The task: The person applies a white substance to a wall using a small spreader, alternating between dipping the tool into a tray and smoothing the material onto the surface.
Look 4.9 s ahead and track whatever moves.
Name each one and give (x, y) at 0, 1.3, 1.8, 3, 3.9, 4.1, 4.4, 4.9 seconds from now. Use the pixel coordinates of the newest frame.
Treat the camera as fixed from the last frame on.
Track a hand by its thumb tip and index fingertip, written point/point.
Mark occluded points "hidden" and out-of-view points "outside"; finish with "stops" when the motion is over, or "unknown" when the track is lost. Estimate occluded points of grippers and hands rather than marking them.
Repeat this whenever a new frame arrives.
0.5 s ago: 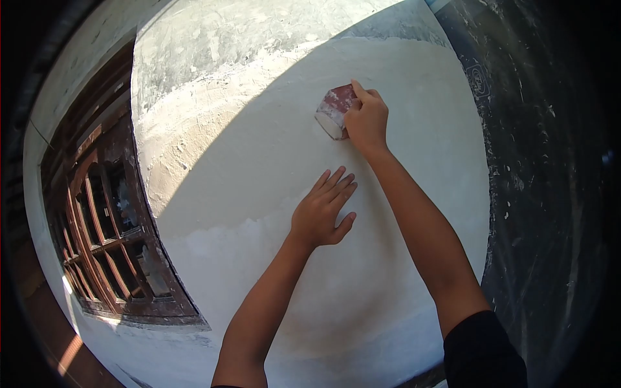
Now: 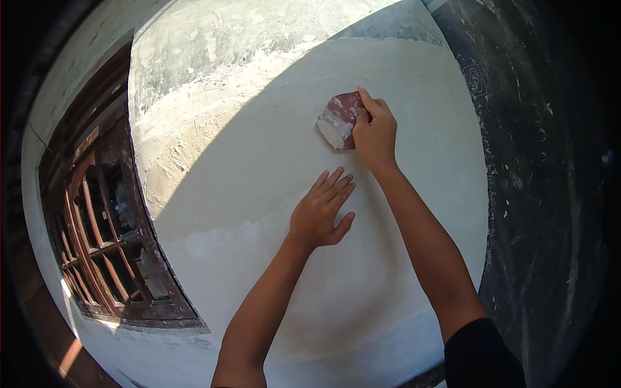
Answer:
small red plastic spreader: (341, 120) (366, 92) (355, 95) (357, 106) (388, 125) (401, 145) (432, 198) (467, 292)
right hand: (366, 113)/(365, 92) (380, 89)/(379, 69) (370, 87)/(367, 68) (373, 102)/(371, 83) (406, 121)/(411, 104) (423, 140)/(424, 126) (451, 190)/(451, 179) (481, 283)/(480, 275)

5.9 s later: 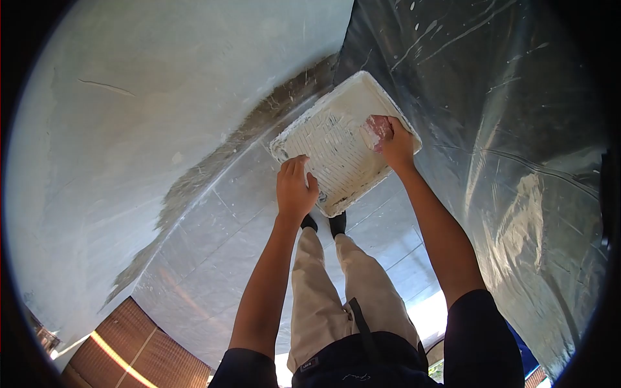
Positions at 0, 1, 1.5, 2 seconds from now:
small red plastic spreader: (377, 131) (370, 128) (368, 131) (344, 148)
left hand: (308, 176)/(306, 157) (309, 181)/(284, 169) stops
right hand: (385, 129)/(384, 118) (377, 124)/(376, 114) (376, 126)/(376, 116) (353, 141)/(351, 133)

